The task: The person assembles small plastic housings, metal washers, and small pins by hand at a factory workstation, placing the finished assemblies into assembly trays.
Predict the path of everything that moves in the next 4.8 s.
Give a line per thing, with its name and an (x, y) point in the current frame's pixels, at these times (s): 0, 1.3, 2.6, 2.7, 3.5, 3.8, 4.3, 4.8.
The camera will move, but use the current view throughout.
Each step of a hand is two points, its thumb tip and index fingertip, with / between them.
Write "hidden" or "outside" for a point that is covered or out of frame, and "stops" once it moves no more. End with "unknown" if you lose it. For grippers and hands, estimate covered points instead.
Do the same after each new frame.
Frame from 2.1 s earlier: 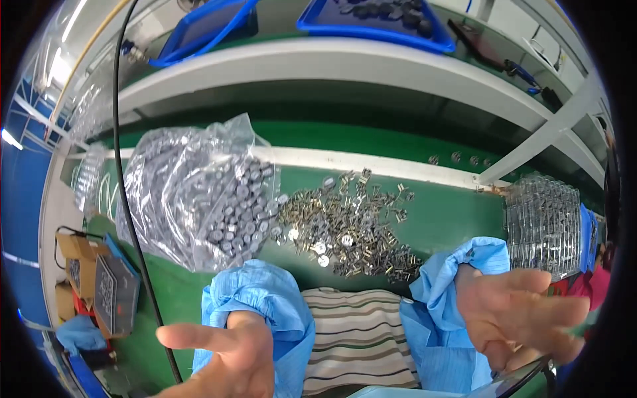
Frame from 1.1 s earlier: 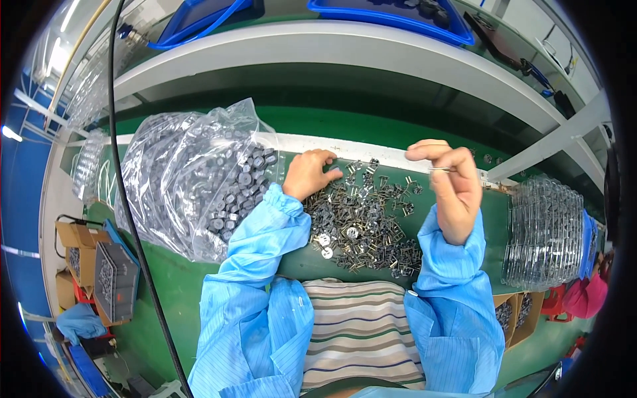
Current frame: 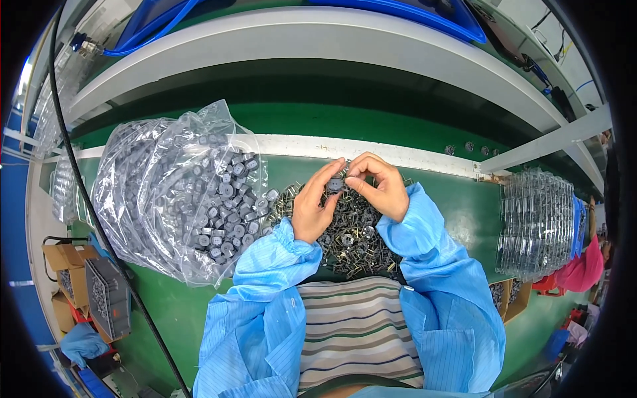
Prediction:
gray round plastic housing: (335, 185) (412, 129) (455, 141) stops
gray round plastic housing: hidden hidden (292, 165) (303, 154) (346, 189) (339, 190) (366, 175) (424, 139)
gray round plastic housing: hidden hidden hidden (270, 155) (324, 192) (324, 192) (318, 190) (311, 188)
left hand: (335, 194)/(337, 162) (341, 195)/(350, 178) (279, 164)/(280, 154) (279, 157)/(276, 140) (335, 195)/(336, 177) (337, 196)/(336, 180) (330, 191)/(333, 178) (324, 188)/(324, 173)
right hand: (349, 183)/(351, 177) (414, 125)/(413, 121) (348, 173)/(345, 163) (344, 172)/(341, 155) (346, 187)/(347, 181) (344, 187)/(349, 182) (356, 166)/(353, 160) (453, 135)/(458, 128)

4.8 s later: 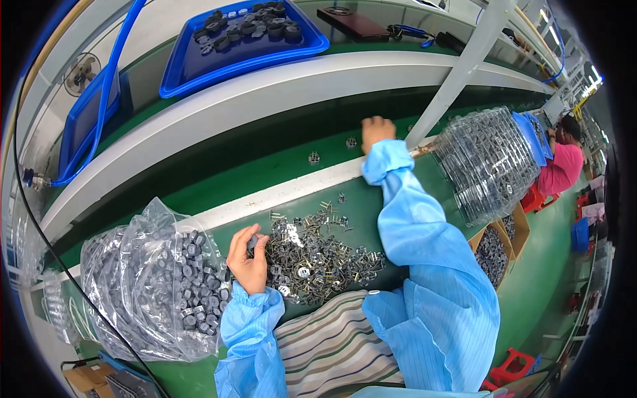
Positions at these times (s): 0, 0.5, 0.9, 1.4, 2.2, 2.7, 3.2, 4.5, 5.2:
gray round plastic housing: (253, 243) (227, 242) (244, 237) (260, 239) (241, 244) (243, 243) (243, 250) (298, 165) (298, 165)
gray round plastic housing: hidden hidden hidden hidden hidden hidden hidden (238, 241) (259, 240)
metal washer with pins: (341, 198) (341, 198) (343, 197) (342, 203) (261, 238) hidden hidden hidden hidden
left hand: (264, 238)/(257, 226) (251, 234)/(238, 219) (262, 236)/(250, 221) (274, 240)/(261, 222) (269, 237)/(270, 218) (276, 240)/(268, 224) (277, 241)/(268, 229) (226, 231)/(227, 218) (275, 240)/(265, 223)
right hand: (367, 134)/(368, 125) (383, 129)/(384, 122) (344, 200)/(342, 192) (352, 202)/(354, 197) (276, 232)/(274, 227) (275, 228)/(277, 222) (277, 233)/(274, 228) (292, 210)/(288, 205) (278, 229)/(276, 224)

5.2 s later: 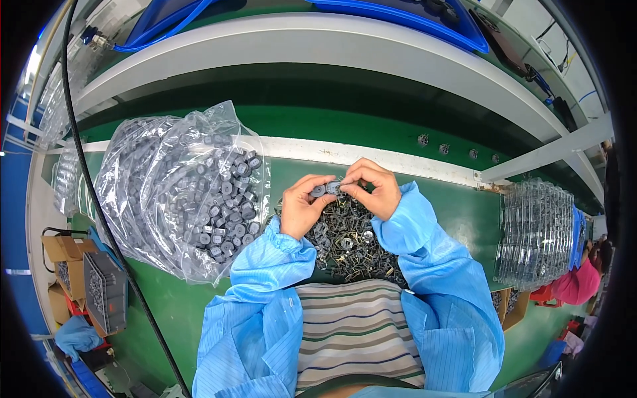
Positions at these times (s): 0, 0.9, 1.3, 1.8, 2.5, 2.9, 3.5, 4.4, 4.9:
gray round plastic housing: (333, 187) (382, 143) (413, 142) stops
gray round plastic housing: (318, 191) (304, 185) (308, 173) (309, 176) (336, 189) (333, 193) (368, 151) (414, 144) (414, 144)
gray round plastic housing: hidden hidden hidden hidden hidden hidden hidden (293, 171) (334, 191)
left hand: (334, 198)/(333, 177) (315, 181)/(318, 172) (298, 174)/(306, 160) (304, 181)/(308, 165) (331, 195)/(330, 179) (331, 196)/(331, 180) (302, 178)/(297, 166) (290, 170)/(288, 161) (328, 190)/(334, 175)
right hand: (345, 189)/(345, 184) (383, 145)/(382, 139) (366, 162)/(372, 158) (354, 177)/(359, 170) (341, 186)/(346, 182) (340, 189)/(348, 184) (379, 150)/(377, 145) (351, 179)/(350, 175) (343, 186)/(345, 181)

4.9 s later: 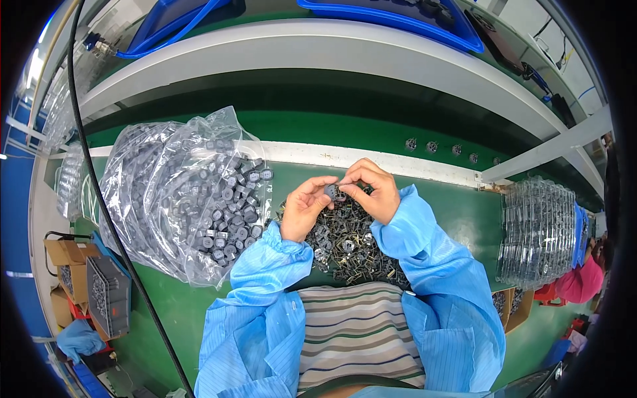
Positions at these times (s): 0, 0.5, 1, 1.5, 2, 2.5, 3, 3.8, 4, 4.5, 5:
gray round plastic housing: (331, 191) (327, 199) (327, 198) (392, 142) (406, 145) stops
gray round plastic housing: hidden hidden hidden hidden (271, 164) (329, 186) (330, 193) (344, 195) (388, 144) (409, 147) (409, 147)
gray round plastic housing: hidden hidden hidden hidden (262, 174) (313, 189) (319, 196) (305, 187) (301, 184) (317, 179) (319, 183)
metal washer with pins: hidden hidden hidden hidden (350, 186) (357, 188) (337, 190) hidden hidden hidden hidden
left hand: (329, 193)/(335, 179) (322, 186)/(341, 196) (326, 189)/(337, 187) (266, 183)/(265, 167) (273, 169)/(265, 157) (326, 195)/(323, 178) (335, 203)/(332, 185) (333, 200)/(334, 186) (314, 184)/(310, 173) (316, 187)/(311, 167) (325, 192)/(322, 169)
right hand: (344, 188)/(346, 184) (341, 200)/(343, 194) (338, 196)/(337, 187) (396, 139)/(398, 134) (349, 185)/(354, 182) (358, 186)/(355, 181) (338, 192)/(343, 187) (343, 193)/(339, 184) (387, 144)/(387, 139) (342, 196)/(335, 185) (370, 182)/(361, 176)

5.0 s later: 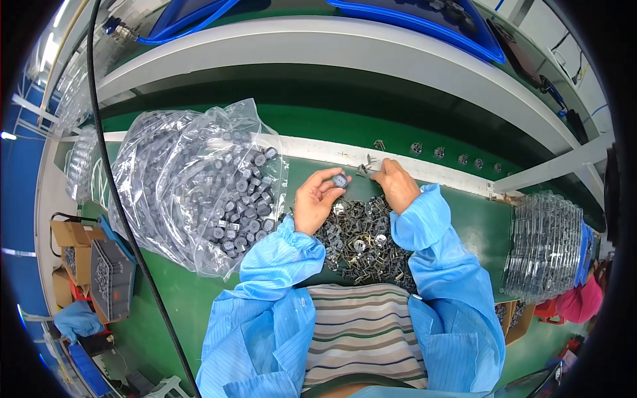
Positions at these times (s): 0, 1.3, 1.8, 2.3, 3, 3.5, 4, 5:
gray round plastic housing: (339, 180) (403, 137) (444, 148) stops
gray round plastic housing: hidden hidden hidden (276, 170) (355, 195) (361, 195) (368, 142) (416, 140)
gray round plastic housing: hidden hidden hidden hidden (335, 195) hidden hidden (331, 180)
left hand: (339, 190)/(339, 168) (318, 176)/(315, 161) (287, 171)/(278, 150) (277, 172)/(267, 160) (351, 204)/(349, 184) (353, 203)/(354, 186) (322, 172)/(327, 166) (321, 175)/(334, 170)
right hand: (385, 184)/(376, 177) (398, 131)/(401, 127) (405, 154)/(407, 150) (388, 174)/(391, 169) (353, 192)/(358, 187) (354, 194)/(351, 179) (370, 142)/(369, 137) (393, 182)/(396, 180)

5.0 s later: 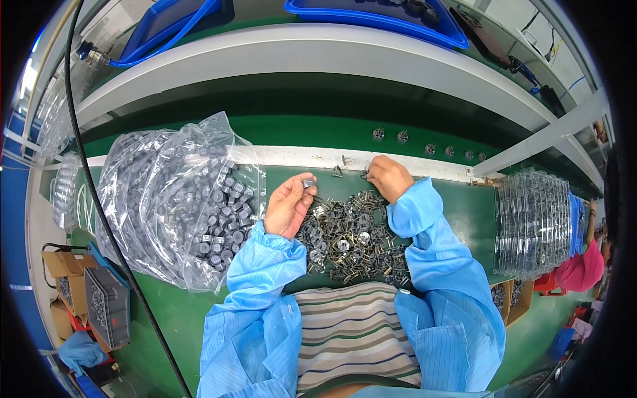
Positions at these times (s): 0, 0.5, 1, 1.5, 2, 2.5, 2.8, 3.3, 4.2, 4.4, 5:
gray round plastic housing: (308, 184) (308, 186) (314, 190) (317, 193) (318, 192) (342, 151) (371, 132) (385, 132) stops
pair of gray plastic housings: hidden hidden hidden hidden hidden hidden hidden hidden (290, 173) (304, 183) (317, 197)
left hand: (297, 181)/(310, 174) (306, 187)/(310, 183) (317, 198)/(317, 181) (318, 197)/(318, 183) (318, 199)/(318, 181) (291, 188)/(276, 171) (252, 186)/(232, 172) (262, 185)/(262, 171) (293, 180)/(285, 162) (311, 188)/(306, 171) (325, 201)/(322, 187)
right hand: (371, 179)/(374, 177) (334, 188)/(333, 183) (327, 191)/(332, 184) (326, 192)/(331, 187) (327, 190)/(332, 185) (351, 151)/(351, 145) (375, 127)/(376, 121) (347, 176)/(342, 167) (351, 182)/(351, 177) (351, 184)/(351, 177) (330, 193)/(330, 186)

